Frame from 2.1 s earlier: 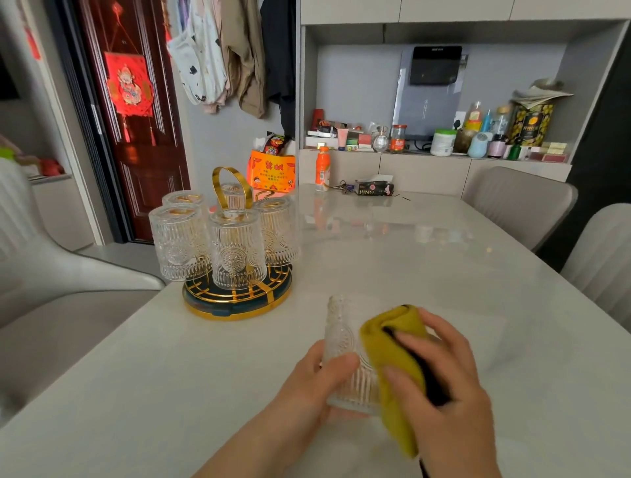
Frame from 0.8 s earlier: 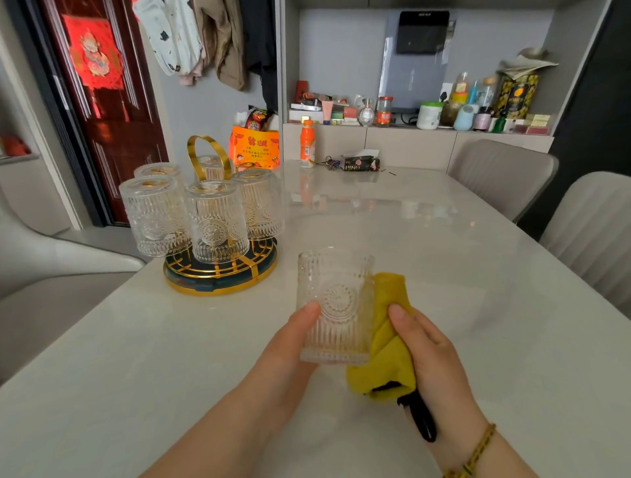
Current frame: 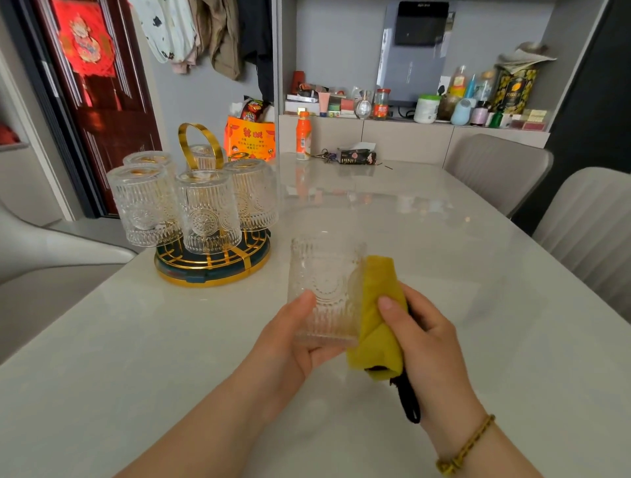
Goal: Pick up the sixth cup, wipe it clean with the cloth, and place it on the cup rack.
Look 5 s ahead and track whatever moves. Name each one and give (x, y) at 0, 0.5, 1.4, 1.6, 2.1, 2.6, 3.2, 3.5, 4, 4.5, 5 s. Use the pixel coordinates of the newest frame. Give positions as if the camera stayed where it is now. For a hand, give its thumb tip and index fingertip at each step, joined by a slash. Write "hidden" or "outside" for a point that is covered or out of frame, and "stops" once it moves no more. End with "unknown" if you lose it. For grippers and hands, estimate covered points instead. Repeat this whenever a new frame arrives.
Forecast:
clear patterned glass cup: (326, 292) (332, 295) (328, 300) (320, 292) (320, 291) (319, 275) (313, 280) (336, 287) (321, 276) (325, 272) (342, 301)
yellow cloth with black trim: (379, 318) (381, 319) (370, 319) (368, 328) (371, 325) (357, 327) (361, 332) (385, 313) (367, 325) (372, 326) (395, 312)
left hand: (326, 285)/(352, 289) (325, 299)/(349, 290) (329, 309)/(331, 305) (328, 301)/(338, 294) (317, 283)/(335, 285) (289, 272)/(322, 274) (318, 300)/(333, 293) (332, 309)/(351, 298) (321, 300)/(336, 289) (333, 298)/(333, 283) (348, 342)/(344, 296)
right hand: (367, 296)/(370, 281) (373, 294)/(373, 278) (350, 309)/(358, 284) (350, 308)/(358, 295) (363, 302)/(364, 288) (351, 328)/(352, 281) (342, 313)/(352, 296) (373, 300)/(377, 275) (358, 320)/(357, 282) (357, 308)/(365, 284) (379, 303)/(384, 279)

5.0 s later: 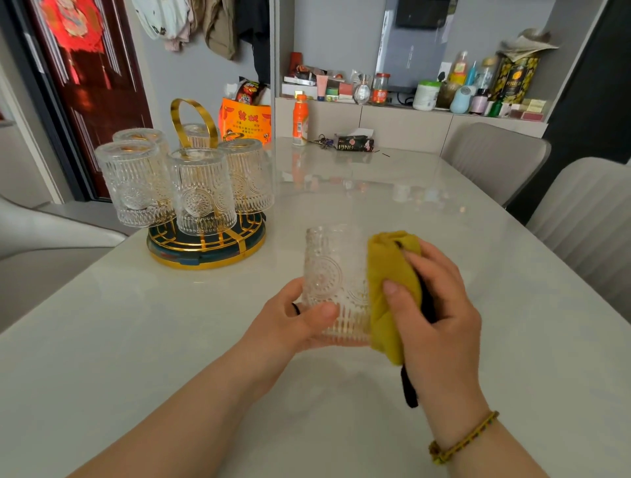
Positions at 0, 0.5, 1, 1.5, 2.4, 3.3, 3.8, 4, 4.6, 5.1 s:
clear patterned glass cup: (338, 283) (333, 280) (323, 269) (325, 268) (320, 271) (331, 269) (332, 261) (319, 270) (323, 268) (313, 256)
yellow cloth with black trim: (392, 293) (383, 296) (369, 301) (373, 300) (362, 300) (386, 295) (373, 303) (361, 307) (368, 300) (354, 314)
left hand: (345, 322)/(340, 279) (340, 310)/(339, 281) (330, 290)/(340, 278) (315, 270)/(342, 271) (322, 303)/(345, 288) (334, 306)/(348, 279) (318, 279)/(325, 273) (336, 307)/(322, 280) (332, 303)/(342, 286) (314, 273)/(320, 265)
right hand: (376, 284)/(383, 260) (369, 295)/(371, 257) (359, 302)/(350, 272) (377, 295)/(368, 256) (353, 300)/(346, 268) (373, 276)/(377, 255) (362, 290)/(372, 266) (357, 302)/(357, 266) (358, 300)/(355, 261) (345, 306)/(350, 269)

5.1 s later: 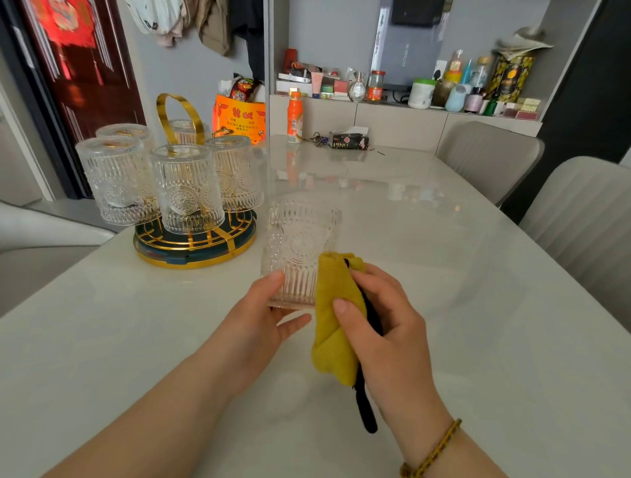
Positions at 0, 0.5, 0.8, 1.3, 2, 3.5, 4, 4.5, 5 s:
clear patterned glass cup: (300, 255) (298, 262) (327, 267) (326, 270) (327, 272) (302, 284) (330, 320) (322, 320) (327, 310)
yellow cloth with black trim: (338, 315) (339, 310) (380, 292) (380, 291) (389, 288) (360, 302) (334, 324) (314, 323) (333, 315)
left hand: (300, 273)/(308, 264) (321, 298)/(325, 280) (315, 305)/(343, 282) (317, 306)/(348, 285) (310, 310)/(332, 274) (276, 263)/(301, 265) (311, 284)/(324, 279) (307, 282)/(320, 291) (296, 324)/(313, 259)
right hand: (330, 306)/(334, 269) (332, 311)/(330, 258) (371, 268)/(379, 253) (365, 274)/(375, 249) (380, 272)/(391, 245) (369, 336)/(353, 288) (347, 302)/(335, 296) (320, 346)/(312, 302) (338, 309)/(329, 288)

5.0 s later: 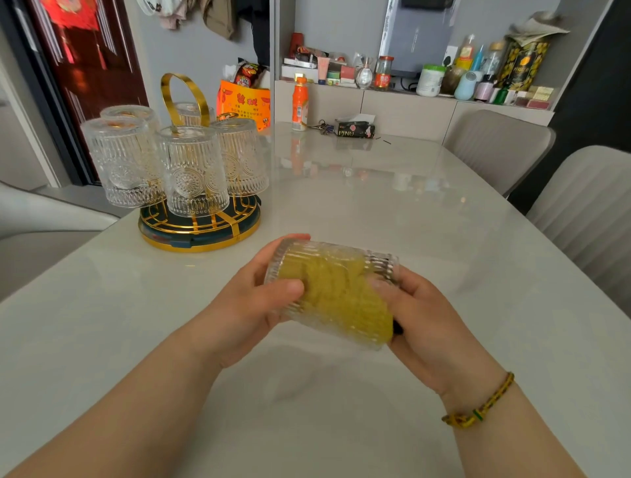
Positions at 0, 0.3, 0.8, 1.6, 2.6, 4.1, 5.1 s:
clear patterned glass cup: (332, 292) (327, 300) (328, 295) (340, 286) (326, 293) (296, 259) (324, 288)
yellow cloth with black trim: (338, 297) (329, 305) (330, 300) (347, 289) (330, 299) (381, 272) (374, 295)
left hand: (301, 302)/(318, 242) (319, 283)/(330, 267) (312, 264)/(331, 269) (302, 282)/(320, 242) (296, 245)/(327, 250) (265, 226)/(290, 231) (298, 272)/(332, 260)
right hand: (343, 290)/(335, 269) (332, 290)/(325, 277) (327, 302)/(328, 271) (366, 276)/(345, 266) (335, 282)/(327, 276) (403, 255)/(381, 242) (352, 275)/(369, 252)

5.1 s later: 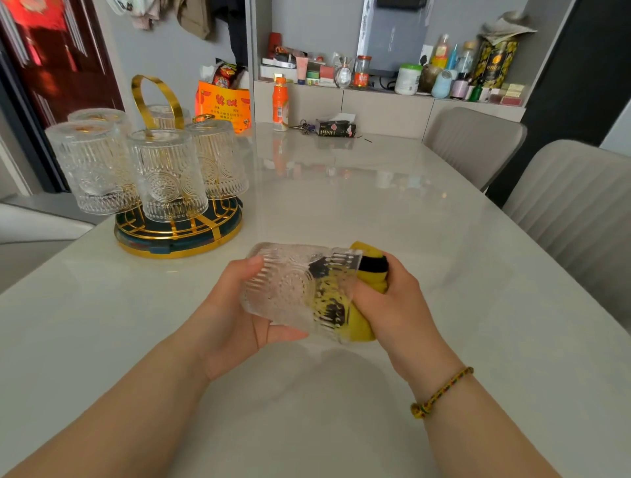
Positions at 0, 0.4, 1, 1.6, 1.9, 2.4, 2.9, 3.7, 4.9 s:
clear patterned glass cup: (303, 288) (299, 282) (307, 281) (303, 285) (304, 297) (300, 298) (299, 295) (305, 285) (284, 236)
yellow cloth with black trim: (355, 293) (346, 297) (342, 310) (341, 313) (352, 295) (351, 295) (351, 296) (351, 298) (321, 286)
left hand: (275, 273)/(311, 260) (278, 248)/(316, 261) (278, 249)/(303, 252) (274, 239)/(300, 243) (279, 253)/(313, 277) (264, 253)/(307, 270) (257, 251)/(313, 263) (273, 238)/(310, 259) (263, 229)/(285, 210)
right hand: (333, 273)/(348, 250) (327, 270)/(319, 262) (326, 276)/(312, 275) (322, 279)/(311, 281) (333, 275)/(348, 256) (330, 278)/(348, 254) (333, 275)/(346, 257) (337, 273)/(330, 264) (329, 281)/(321, 269)

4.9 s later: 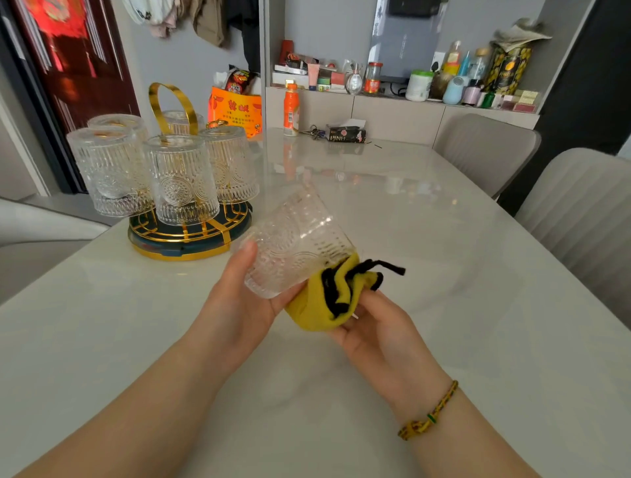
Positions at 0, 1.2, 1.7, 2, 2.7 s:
clear patterned glass cup: (294, 241) (268, 238) (263, 238) (265, 245) (263, 243)
yellow cloth with black trim: (330, 293) (308, 339) (308, 335) (339, 300) (312, 329)
left hand: (274, 234)/(295, 216) (315, 286)/(286, 240) (317, 279)/(286, 239) (318, 282)/(289, 240) (313, 278)/(291, 243)
right hand: (338, 288)/(330, 275) (310, 310)/(293, 285) (313, 326)/(293, 279) (341, 294)/(328, 251) (318, 317)/(296, 275)

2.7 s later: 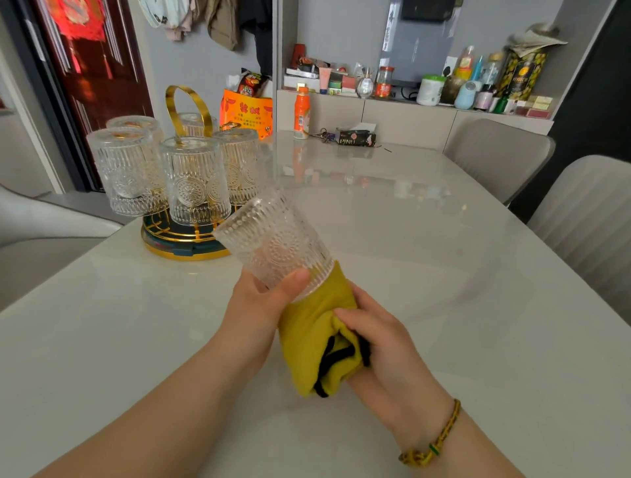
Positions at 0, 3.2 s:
clear patterned glass cup: (275, 245) (228, 129)
yellow cloth with black trim: (321, 332) (301, 280)
left hand: (325, 282)/(302, 245) (262, 111)/(243, 98)
right hand: (329, 320)/(306, 278) (309, 275)/(300, 257)

